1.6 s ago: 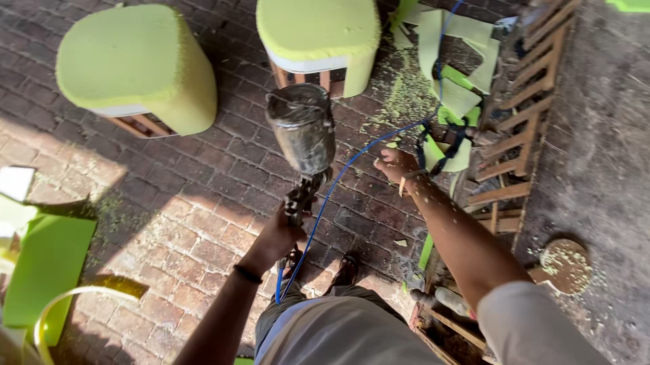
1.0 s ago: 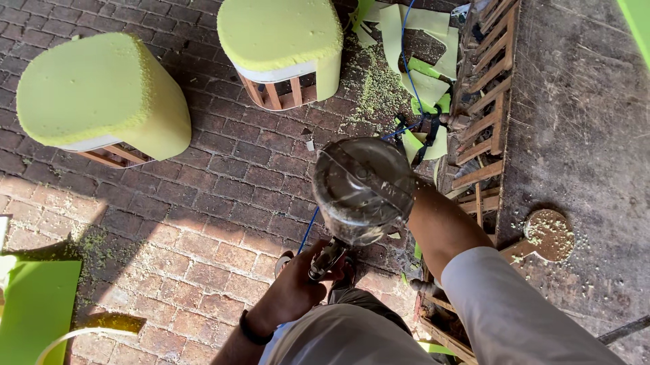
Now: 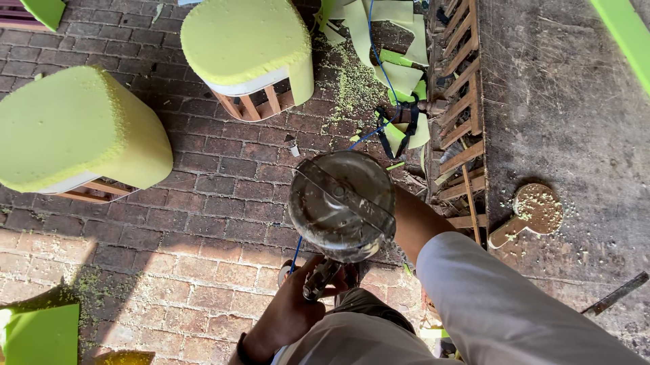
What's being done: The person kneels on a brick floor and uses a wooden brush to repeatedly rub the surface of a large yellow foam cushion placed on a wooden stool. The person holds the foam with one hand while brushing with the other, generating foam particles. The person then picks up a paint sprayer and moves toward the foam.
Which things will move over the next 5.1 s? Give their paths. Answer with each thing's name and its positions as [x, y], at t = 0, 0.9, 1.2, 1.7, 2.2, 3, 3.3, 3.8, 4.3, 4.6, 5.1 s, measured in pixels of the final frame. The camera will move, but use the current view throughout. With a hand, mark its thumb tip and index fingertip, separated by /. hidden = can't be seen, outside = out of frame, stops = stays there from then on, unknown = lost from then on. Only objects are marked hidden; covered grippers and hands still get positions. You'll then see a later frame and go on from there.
metal spray gun with blue hose: [338, 218] [296, 175] [283, 195] [319, 244] [354, 261] [326, 276] [329, 282] [325, 285] [334, 284] [339, 279] [302, 289]
left hand: [321, 307]/[341, 263] [312, 244]/[305, 230] [318, 242]/[300, 231] [249, 342]/[233, 315] outside outside outside [273, 362]/[266, 356] outside outside outside
right hand: [331, 170]/[336, 165] [320, 208]/[315, 196] [296, 269]/[304, 206] [346, 278]/[326, 265] [402, 305]/[394, 293] [380, 315]/[360, 303] [385, 316]/[363, 305] [379, 313]/[362, 292] [380, 327]/[365, 308] [388, 339]/[375, 323] [360, 330]/[341, 300]

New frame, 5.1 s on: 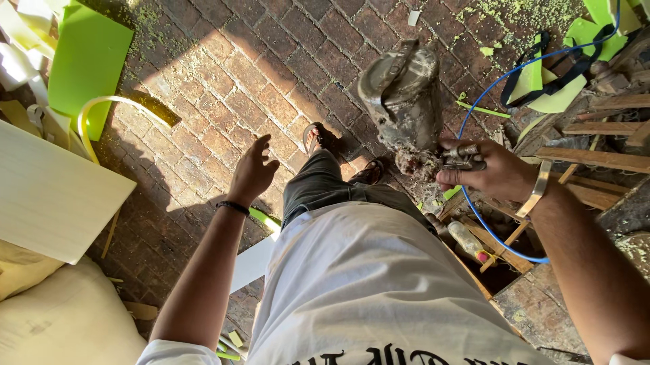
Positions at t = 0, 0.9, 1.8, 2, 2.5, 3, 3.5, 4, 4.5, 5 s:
metal spray gun with blue hose: [410, 114] [589, 195] outside outside outside outside outside [618, 17] outside outside
left hand: [278, 160]/[275, 139] [340, 153]/[343, 139] [647, 269]/outside outside outside/[646, 247] [558, 197]/[552, 191] [434, 136]/[432, 134] [370, 118]/[368, 115] [335, 175]/[331, 175] [332, 206]/[329, 207]
right hand: [444, 180]/[435, 150] [526, 225]/[532, 216] outside outside outside outside outside [573, 79]/[568, 76] [394, 12]/[386, 12] [304, 0]/[303, 1]

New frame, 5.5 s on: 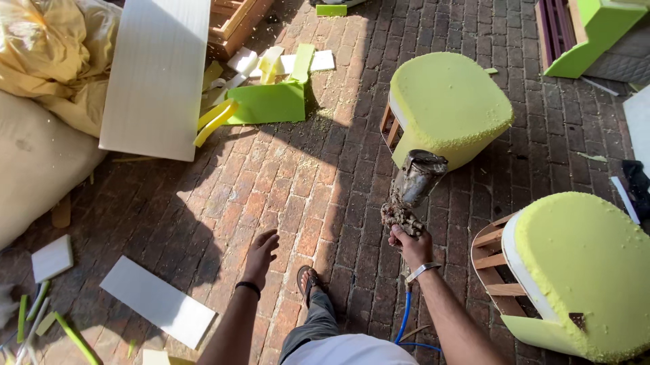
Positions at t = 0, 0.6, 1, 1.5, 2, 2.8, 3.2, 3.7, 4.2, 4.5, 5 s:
metal spray gun with blue hose: [413, 189] [433, 143] [489, 118] [487, 119] [492, 122] [536, 132] [533, 117] [519, 142] [515, 142] [514, 137] [517, 135]
yellow foam-covered wooden stool: [447, 112] [447, 112] [447, 112] [447, 112] [447, 112] [410, 109] [406, 112] [410, 107] [399, 99] [397, 95] [393, 110]
left hand: [276, 238]/[277, 232] [283, 201]/[286, 199] [301, 160]/[303, 162] [368, 116]/[366, 122] [417, 97]/[414, 101] [467, 134]/[479, 129] [457, 131]/[469, 133] [435, 132]/[445, 140] [442, 133]/[447, 134] [447, 132]/[459, 138] [466, 141]/[469, 138]
right hand: [395, 226]/[394, 224] [411, 172]/[411, 172] [452, 136]/[453, 136] [463, 127]/[463, 127] [470, 119]/[470, 122] [503, 130]/[502, 133] [506, 119]/[506, 122] [494, 141]/[495, 143] stops

